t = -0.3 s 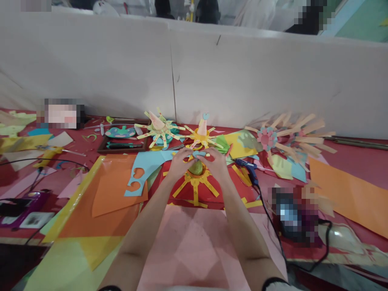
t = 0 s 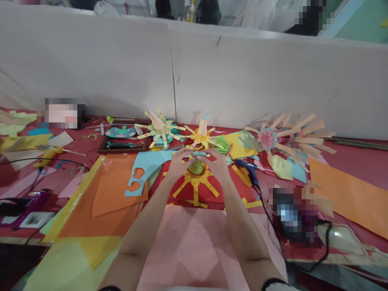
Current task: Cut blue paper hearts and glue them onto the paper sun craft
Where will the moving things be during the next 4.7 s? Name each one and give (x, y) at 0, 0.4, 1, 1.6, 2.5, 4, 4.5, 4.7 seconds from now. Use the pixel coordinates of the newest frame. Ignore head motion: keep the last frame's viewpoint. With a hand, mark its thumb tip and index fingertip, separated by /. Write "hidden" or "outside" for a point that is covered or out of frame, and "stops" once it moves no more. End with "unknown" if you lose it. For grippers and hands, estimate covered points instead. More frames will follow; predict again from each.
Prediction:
left hand: (196, 157)/(196, 155) (196, 154)/(196, 155) (195, 152)/(195, 152) (197, 154)/(197, 155) (197, 156)/(196, 156) (194, 151)/(193, 154) (195, 148)/(193, 151) (196, 148)/(193, 151)

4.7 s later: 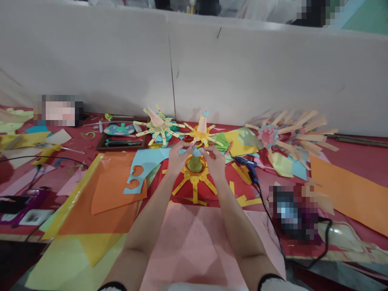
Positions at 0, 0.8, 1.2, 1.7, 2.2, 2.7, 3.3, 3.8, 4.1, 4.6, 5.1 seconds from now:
small blue paper heart: (196, 151) (195, 150) (197, 152) (197, 152) (200, 151) (191, 150) (196, 153) (193, 149) (193, 147) (206, 154) (206, 148)
yellow paper sun with green cone: (195, 167) (195, 166) (196, 167) (198, 169) (200, 170) (196, 168) (198, 171) (196, 166) (199, 165) (204, 165) (203, 166)
dark blue glue gun: (250, 167) (250, 167) (250, 167) (249, 165) (248, 164) (250, 163) (256, 161) (261, 161) (262, 161) (264, 161) (256, 160)
left hand: (195, 145)/(192, 149) (195, 163)/(194, 153) (199, 165)/(198, 159) (196, 164)/(196, 157) (200, 175)/(201, 169) (202, 174)/(202, 175) (196, 168)/(186, 162) (199, 161)/(195, 156) (201, 161)/(198, 156) (207, 164)/(206, 155) (197, 158)/(193, 150)
right hand: (202, 149)/(202, 151) (200, 151)/(199, 149) (196, 154)/(196, 153) (234, 153)/(231, 154) (248, 170)/(258, 171) (250, 168)/(253, 168) (254, 166)/(259, 165) (250, 166)/(263, 165) (252, 166)/(263, 165) (254, 166)/(264, 164) (247, 166)/(258, 163)

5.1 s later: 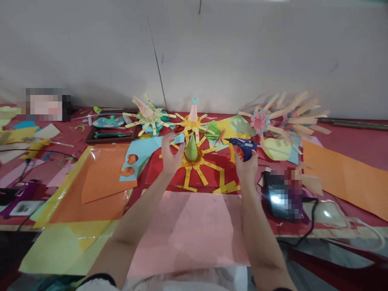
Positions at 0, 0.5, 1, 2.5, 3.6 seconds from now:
dark blue glue gun: (244, 146) (248, 147) (250, 146) (218, 160) (217, 159)
left hand: (183, 145)/(179, 138) (228, 161)/(232, 160) (228, 164)/(232, 162) (192, 161)/(194, 161) (193, 162)/(195, 162)
right hand: (236, 153)/(247, 149) (239, 153)/(248, 150) (240, 152)/(251, 149) (220, 168)/(224, 160) (220, 168)/(223, 161)

